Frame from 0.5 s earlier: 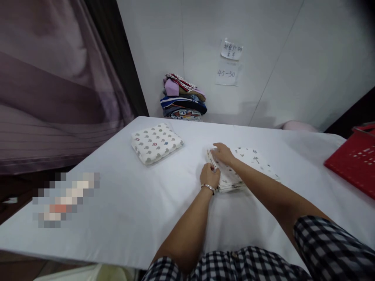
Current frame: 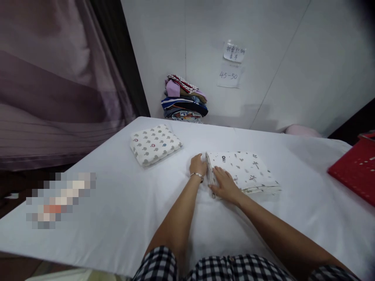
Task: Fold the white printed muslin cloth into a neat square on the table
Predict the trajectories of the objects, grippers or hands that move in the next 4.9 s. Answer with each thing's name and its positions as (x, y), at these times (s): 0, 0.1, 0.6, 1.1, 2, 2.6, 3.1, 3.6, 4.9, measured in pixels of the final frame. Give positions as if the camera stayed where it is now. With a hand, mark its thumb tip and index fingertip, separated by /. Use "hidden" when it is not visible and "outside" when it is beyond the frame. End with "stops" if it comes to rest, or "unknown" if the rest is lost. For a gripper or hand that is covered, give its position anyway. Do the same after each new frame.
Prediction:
white printed muslin cloth: (241, 171) (240, 171) (238, 171) (238, 172) (241, 170) (241, 171) (241, 171) (242, 173) (252, 188)
left hand: (204, 162)/(202, 155) (207, 160)/(204, 152) (205, 156)/(208, 154) (205, 156)/(210, 154) (220, 167)/(217, 159) (222, 191)/(226, 183) (222, 195)/(224, 185) (222, 197)/(226, 188) (231, 184)/(224, 183)
right hand: (211, 186)/(212, 169) (210, 192)/(211, 174) (212, 196)/(208, 187) (210, 196)/(208, 186) (231, 192)/(228, 180) (273, 180)/(276, 186) (269, 181)/(275, 187) unknown

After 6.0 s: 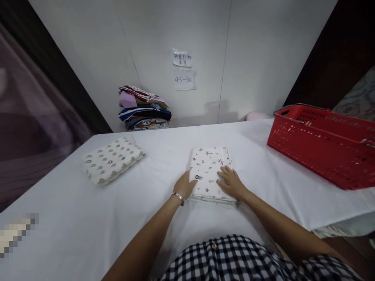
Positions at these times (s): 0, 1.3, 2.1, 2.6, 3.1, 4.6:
white printed muslin cloth: (212, 173) (185, 163) stops
left hand: (194, 179)/(192, 172) (190, 178)/(190, 180) (216, 160)/(211, 157) (212, 156)/(211, 155) (213, 155)/(216, 154) (212, 154)/(214, 152)
right hand: (218, 181)/(216, 173) (215, 155)/(211, 154) (216, 153)/(213, 153) (216, 154)/(213, 154) stops

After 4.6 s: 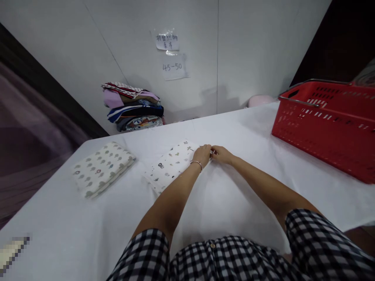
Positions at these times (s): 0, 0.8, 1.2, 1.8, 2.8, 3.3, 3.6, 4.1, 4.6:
white printed muslin cloth: (176, 165) (177, 167) (178, 167) (177, 167) (178, 171) (184, 171) (188, 176) (188, 176) (179, 172)
left hand: (208, 153)/(210, 150) (199, 166)/(202, 163) (192, 173)/(195, 167) (194, 175)/(196, 170) (161, 200)/(159, 198) (168, 193)/(161, 186) (158, 188)/(155, 189) (161, 176)/(152, 177) (154, 170)/(146, 164)
right hand: (211, 155)/(209, 154) (213, 156)/(208, 153) (211, 156)/(206, 156) (210, 160)/(204, 159) (198, 183)/(189, 178) (194, 191)/(186, 188) (191, 206)/(181, 201) (184, 229)/(168, 215) (175, 215)/(163, 202)

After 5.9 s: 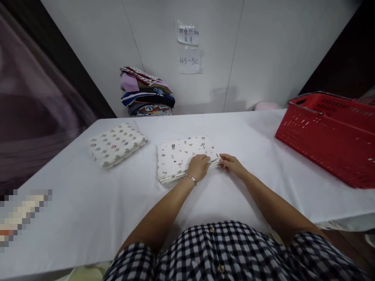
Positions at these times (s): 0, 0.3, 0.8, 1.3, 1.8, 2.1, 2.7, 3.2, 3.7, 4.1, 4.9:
left hand: (209, 164)/(211, 160) (214, 161)/(215, 158) (214, 157)/(214, 160) (215, 162)/(215, 157) (212, 161)/(215, 158) (212, 160)/(215, 158) (216, 159)/(216, 159) (214, 160)/(215, 160) (216, 160)/(216, 159) stops

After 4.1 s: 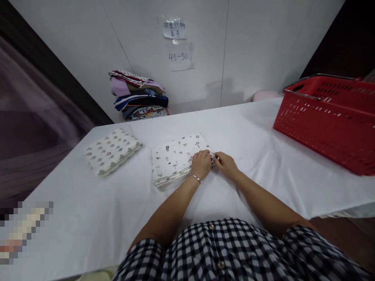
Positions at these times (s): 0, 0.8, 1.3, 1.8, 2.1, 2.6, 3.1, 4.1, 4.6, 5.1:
left hand: (211, 158)/(212, 158) (212, 158)/(212, 158) (206, 160)/(208, 158) (199, 163)/(202, 161) (198, 166)/(202, 163) (197, 167)/(200, 164) (198, 170)/(199, 168) (171, 181)/(170, 178) (158, 183)/(161, 180) (159, 182)/(162, 182)
right hand: (215, 159)/(212, 157) (215, 160)/(213, 158) (215, 160)/(213, 156) (215, 160)/(212, 157) (216, 161)/(212, 158) (216, 162)/(211, 159) (216, 163)/(212, 160) (212, 169)/(206, 165) stops

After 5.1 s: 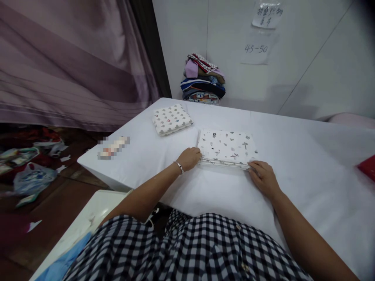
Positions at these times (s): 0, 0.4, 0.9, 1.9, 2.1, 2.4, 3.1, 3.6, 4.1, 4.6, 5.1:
left hand: (198, 158)/(200, 159) (198, 159)/(199, 161) (199, 162)/(200, 161) (199, 161)/(200, 159) (198, 157)/(200, 156) (198, 161)/(200, 160) (198, 162)/(201, 160) (203, 164)/(205, 158) (197, 158)/(203, 154) (198, 160)/(203, 155) (211, 159)/(213, 157)

